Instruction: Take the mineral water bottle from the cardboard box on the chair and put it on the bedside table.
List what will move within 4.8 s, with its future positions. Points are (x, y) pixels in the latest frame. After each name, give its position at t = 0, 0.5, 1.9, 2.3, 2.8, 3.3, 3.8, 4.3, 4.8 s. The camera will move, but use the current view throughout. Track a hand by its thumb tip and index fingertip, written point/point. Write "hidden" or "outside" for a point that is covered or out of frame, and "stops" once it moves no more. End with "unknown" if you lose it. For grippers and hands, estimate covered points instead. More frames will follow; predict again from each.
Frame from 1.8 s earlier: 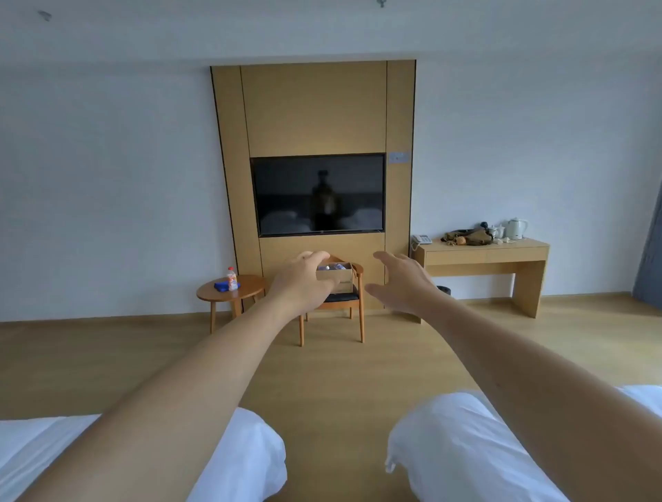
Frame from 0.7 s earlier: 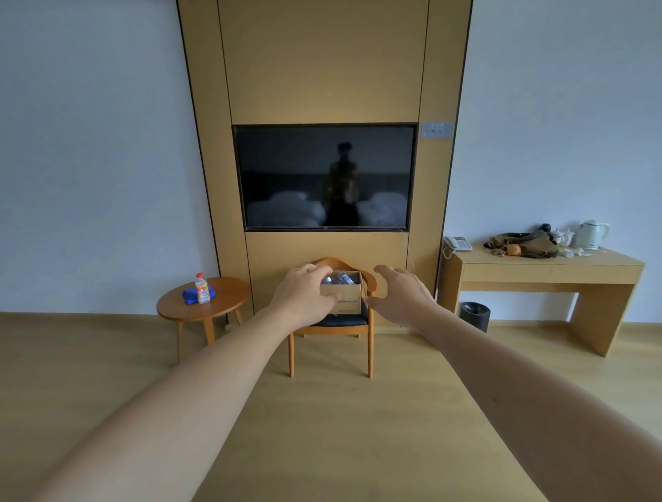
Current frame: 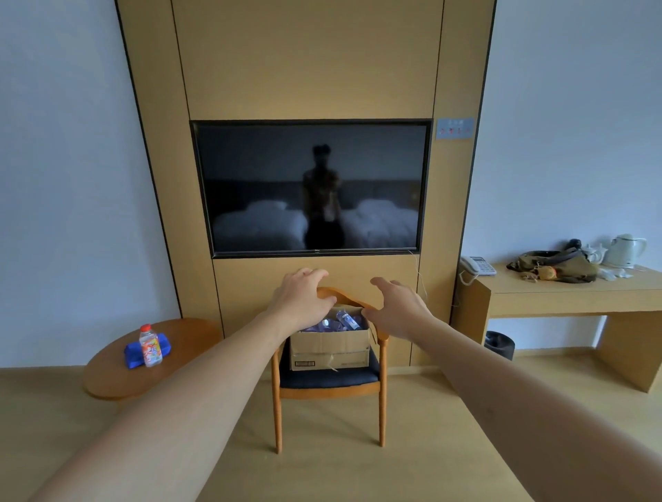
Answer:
clear water bottle with white cap: hidden hidden (318, 324) (318, 324) (315, 329) (318, 306) (327, 267) (360, 249) (428, 260)
clear water bottle with white cap: (349, 322) (349, 322) (349, 322) (349, 322) (347, 327) (347, 316) (347, 275) (382, 261) (455, 275)
left hand: (335, 294)/(327, 269) (331, 263)/(326, 249) (317, 305)/(316, 304) (318, 326)/(318, 321) (316, 332)/(318, 328) (329, 303)/(324, 305) (335, 255)/(333, 263) (370, 236)/(369, 246) (443, 245)/(443, 254)
right hand: (364, 310)/(370, 276) (347, 270)/(352, 252) (335, 307)/(340, 305) (343, 319)/(352, 315) (345, 331)/(349, 320) (343, 315)/(347, 308) (339, 271)/(346, 266) (372, 252)/(382, 250) (444, 264)/(457, 262)

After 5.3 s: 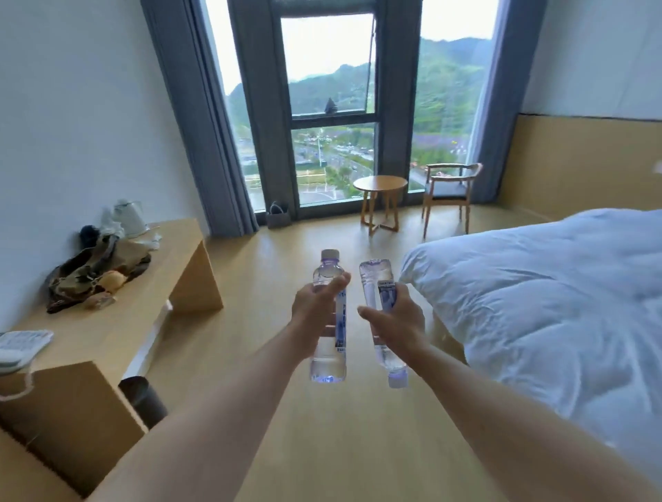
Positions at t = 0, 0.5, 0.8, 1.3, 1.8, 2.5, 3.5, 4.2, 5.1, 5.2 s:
clear water bottle with white cap: (329, 319) (550, 335) outside outside outside outside outside outside outside outside
clear water bottle with white cap: (384, 321) (636, 376) outside hidden outside outside outside outside outside outside
left hand: (350, 275)/(346, 289) (609, 311)/(586, 327) outside outside outside outside outside outside outside outside
right hand: (358, 307)/(380, 291) (604, 346)/(653, 358) outside unknown

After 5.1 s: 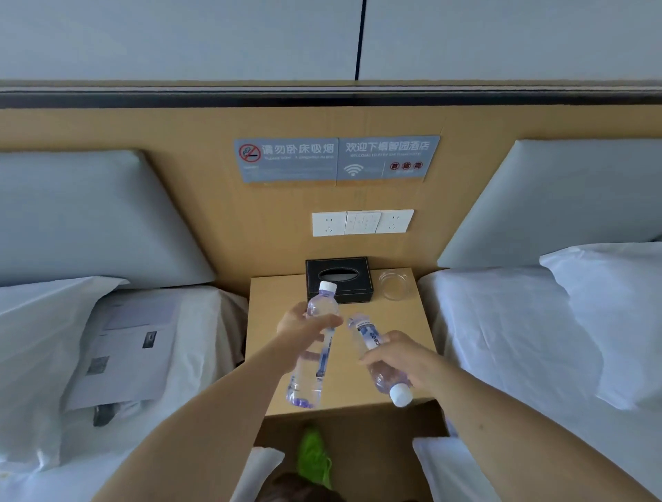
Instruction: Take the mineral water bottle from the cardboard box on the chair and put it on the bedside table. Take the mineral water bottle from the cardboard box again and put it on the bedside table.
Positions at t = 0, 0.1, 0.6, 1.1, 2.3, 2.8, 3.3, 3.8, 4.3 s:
clear water bottle with white cap: (313, 347) (309, 338) (306, 304) (315, 298) (322, 298) (322, 298) hidden hidden hidden
clear water bottle with white cap: (378, 357) (371, 354) (353, 317) (342, 289) (343, 297) (343, 297) hidden hidden hidden
left hand: (343, 319)/(324, 311) (339, 315)/(322, 309) (310, 318)/(304, 296) (312, 308)/(316, 287) (331, 257)/(324, 223) (472, 172)/(486, 119) outside unknown
right hand: (358, 367)/(373, 351) (356, 366)/(369, 347) (358, 320)/(353, 309) (345, 293)/(340, 283) (353, 258)/(353, 227) (487, 194)/(522, 145) outside unknown

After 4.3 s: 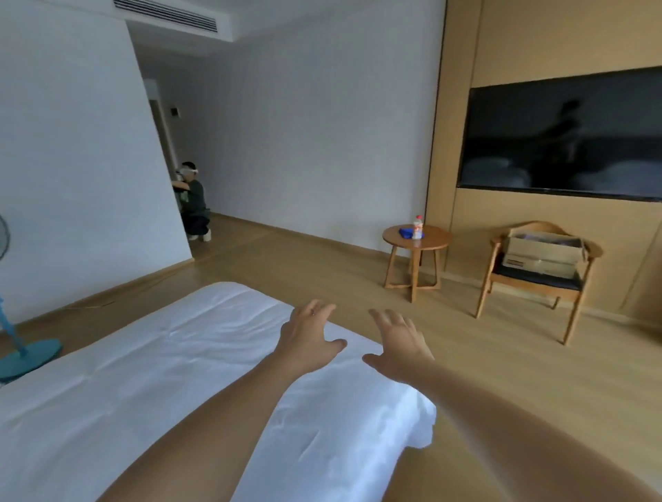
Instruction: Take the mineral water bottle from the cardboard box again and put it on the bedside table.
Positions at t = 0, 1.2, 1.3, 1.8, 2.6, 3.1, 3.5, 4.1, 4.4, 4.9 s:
left hand: (345, 338)/(332, 304) (515, 251)/(514, 234) (522, 242)/(519, 225) (528, 222)/(527, 211) (544, 207)/(544, 200) (545, 217)/(542, 213) (535, 228)/(534, 225) (527, 244)/(527, 243) (522, 250)/(526, 250) (522, 245)/(526, 247)
right hand: (364, 355)/(371, 308) (529, 254)/(545, 232) (534, 246)/(548, 226) (534, 228)/(545, 214) (547, 213)/(557, 204) (550, 223)/(558, 218) (539, 231)/(548, 232) (539, 244)/(547, 247) (539, 248)/(548, 250) (535, 242)/(547, 250)

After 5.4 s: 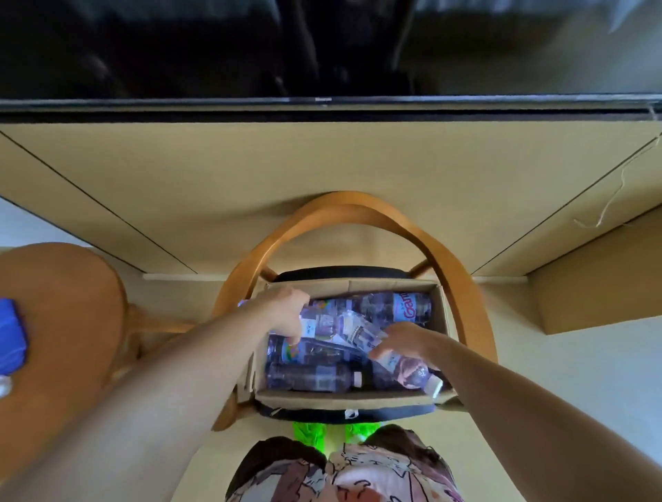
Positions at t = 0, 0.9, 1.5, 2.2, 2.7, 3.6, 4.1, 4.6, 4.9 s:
clear water bottle with white cap: (305, 322) (478, 240) hidden hidden hidden hidden hidden hidden hidden
clear water bottle with white cap: (388, 353) (541, 322) hidden hidden hidden hidden hidden hidden hidden
left hand: (292, 344)/(297, 317) (581, 232)/(518, 235) unknown
right hand: (369, 357)/(380, 344) (519, 276)/(534, 287) unknown

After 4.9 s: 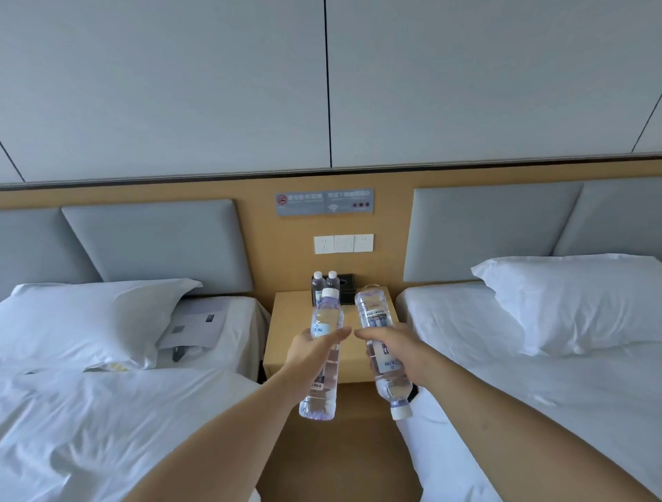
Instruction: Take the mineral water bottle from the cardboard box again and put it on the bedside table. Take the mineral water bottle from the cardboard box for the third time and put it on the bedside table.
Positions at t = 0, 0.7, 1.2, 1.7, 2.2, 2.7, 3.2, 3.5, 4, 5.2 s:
clear water bottle with white cap: (323, 356) (317, 283) (312, 286) (317, 300) (323, 302) (325, 302) (325, 302) (325, 302) (325, 302) hidden
clear water bottle with white cap: (383, 351) (358, 278) (344, 285) (345, 284) (344, 284) (345, 286) (345, 288) (345, 288) (345, 288) hidden
left hand: (351, 326)/(336, 336) (329, 254)/(326, 274) (322, 280)/(311, 277) (322, 304)/(316, 292) (327, 302)/(322, 294) (330, 300)/(319, 296) (322, 291)/(314, 281) (318, 257)/(315, 249) (366, 209)/(367, 197) unknown
right hand: (353, 334)/(363, 336) (339, 279)/(347, 276) (335, 289)/(347, 287) (345, 289)/(350, 284) (339, 287)/(346, 280) (343, 292)/(347, 281) (345, 283)/(350, 268) (338, 259)/(343, 246) (368, 224)/(384, 207) unknown

